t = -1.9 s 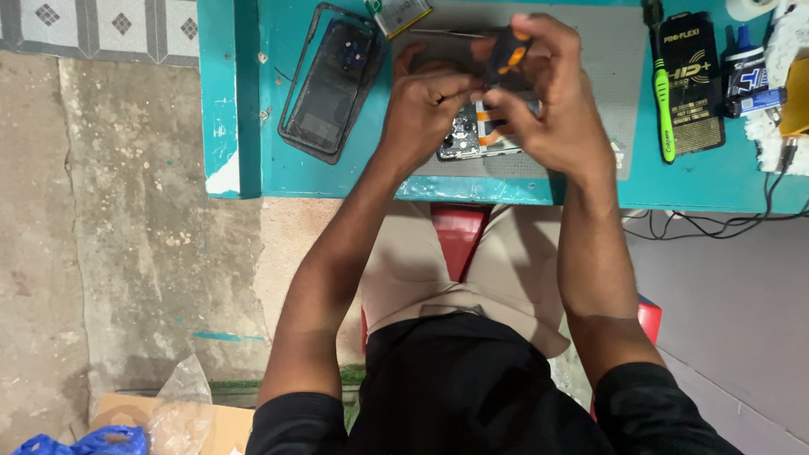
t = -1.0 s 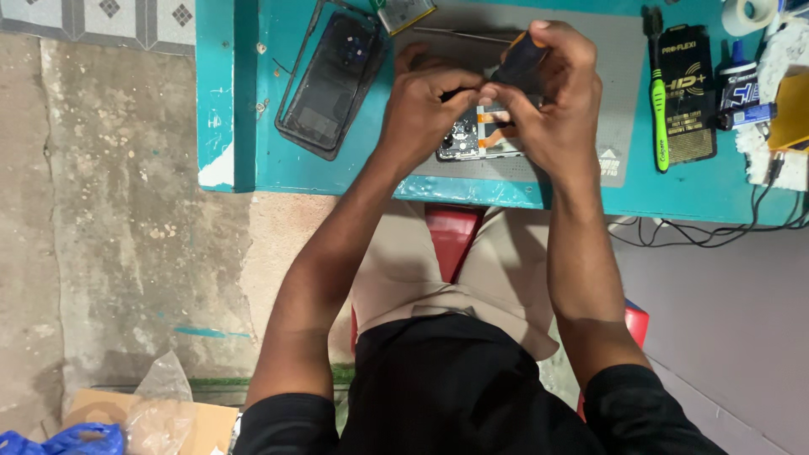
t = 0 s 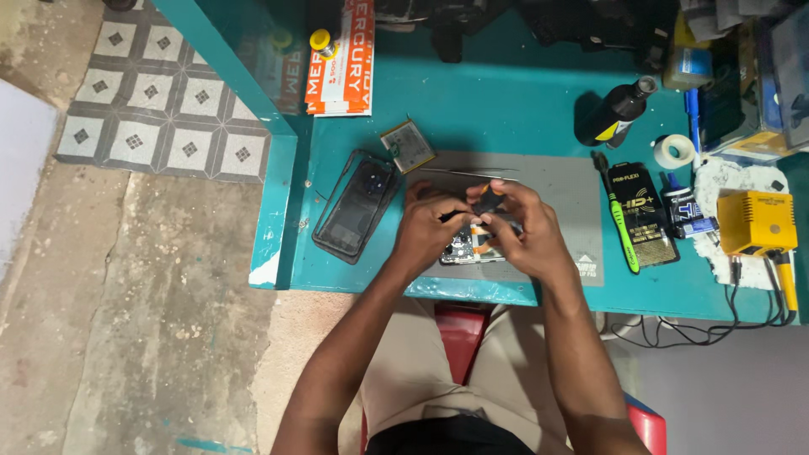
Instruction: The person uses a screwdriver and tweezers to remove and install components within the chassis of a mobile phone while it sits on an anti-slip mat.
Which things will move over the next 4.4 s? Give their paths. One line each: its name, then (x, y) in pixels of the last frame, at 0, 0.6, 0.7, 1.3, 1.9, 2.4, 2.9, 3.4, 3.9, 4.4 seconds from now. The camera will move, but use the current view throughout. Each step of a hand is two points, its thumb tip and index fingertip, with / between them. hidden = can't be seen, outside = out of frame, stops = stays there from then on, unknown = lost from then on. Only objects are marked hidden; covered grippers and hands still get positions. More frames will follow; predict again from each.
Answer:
left hand: (473, 217)/(470, 213) (472, 216)/(471, 208) (474, 217)/(471, 208) (470, 244)/(465, 218) (440, 247)/(449, 233) (432, 250)/(449, 236) (430, 255)/(452, 236) (449, 255)/(453, 240) (442, 249)/(447, 237) (442, 249)/(448, 237)
right hand: (483, 219)/(496, 182) (477, 218)/(500, 181) (480, 214)/(499, 178) (479, 219)/(502, 177) (482, 214)/(501, 173) (482, 217)/(509, 178) (482, 214)/(506, 169) (486, 216)/(507, 171) (487, 213)/(506, 173) (480, 219)/(504, 177)

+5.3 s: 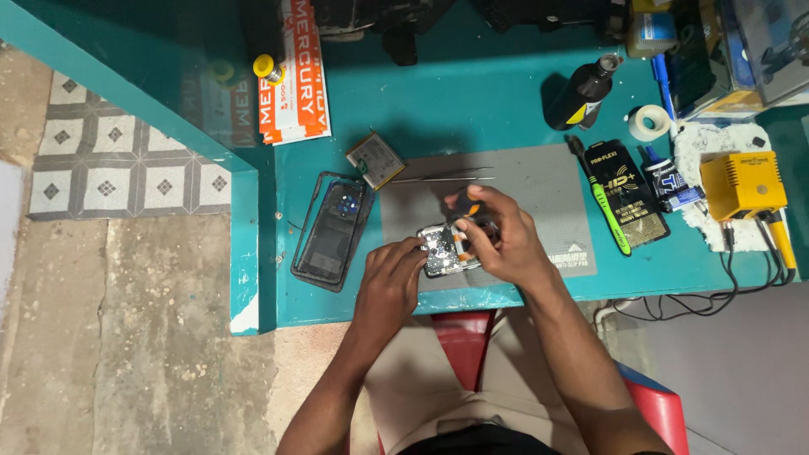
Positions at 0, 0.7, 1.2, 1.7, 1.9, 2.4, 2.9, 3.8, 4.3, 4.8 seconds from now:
black and orange screwdriver: (468, 209) (477, 211) (471, 216) (472, 214) (474, 204) (478, 196) (496, 190) (494, 222) (486, 223) (476, 228)
right hand: (457, 227)/(471, 186) (461, 223)/(477, 186) (467, 231)/(476, 196) (463, 231)/(479, 188) (466, 224)/(483, 179) (468, 221)/(489, 174) (481, 210)/(514, 167) (475, 247)/(510, 203) (472, 246)/(494, 204) (467, 255)/(483, 215)

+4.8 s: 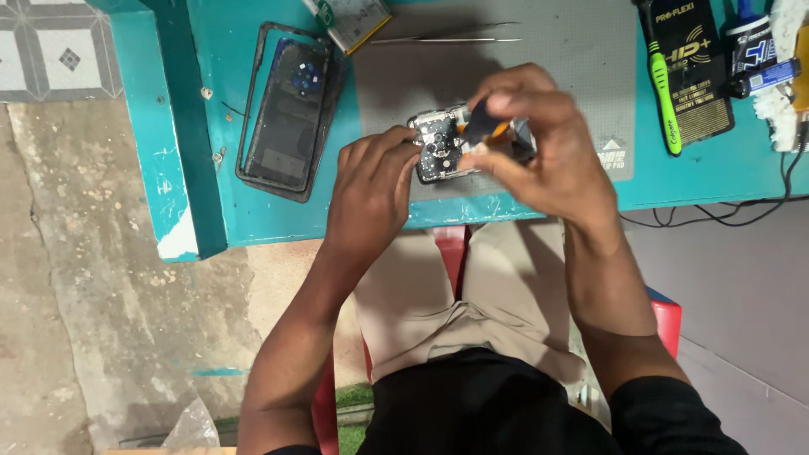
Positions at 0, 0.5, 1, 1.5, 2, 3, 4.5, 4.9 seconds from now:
black and orange screwdriver: (487, 121) (498, 118) (501, 111) (491, 120) (489, 121) (492, 123) (501, 108) (496, 107)
left hand: (415, 162)/(417, 147) (417, 161)/(417, 146) (417, 160)/(417, 147) (418, 163)/(418, 147) (418, 162)/(418, 146) (423, 165)/(424, 146) (447, 182)/(444, 133) (448, 185)/(438, 130)
right hand: (468, 158)/(501, 105) (468, 147)/(516, 87) (478, 140)/(520, 85) (483, 152)/(510, 101) (460, 153)/(506, 90) (480, 153)/(506, 102) (489, 145)/(516, 75) (490, 129)/(498, 70)

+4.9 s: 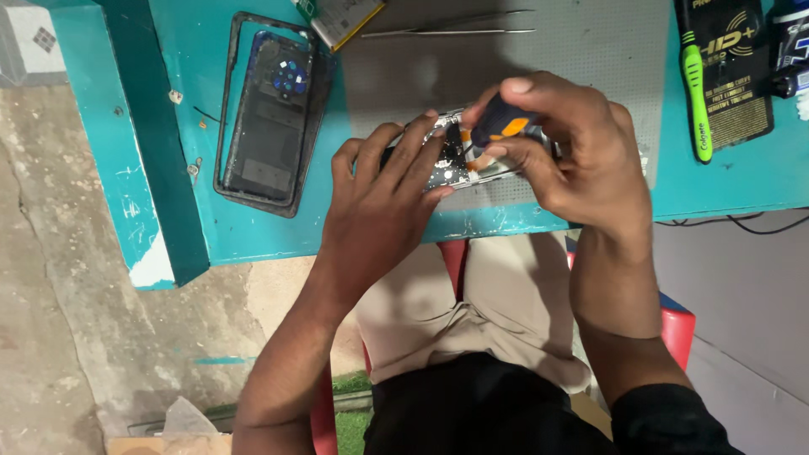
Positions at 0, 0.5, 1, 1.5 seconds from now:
left hand: (448, 194)/(436, 136) (452, 211)/(428, 140) stops
right hand: (495, 141)/(507, 85) (488, 154)/(513, 94) (488, 167)/(515, 108) (480, 160)/(514, 101)

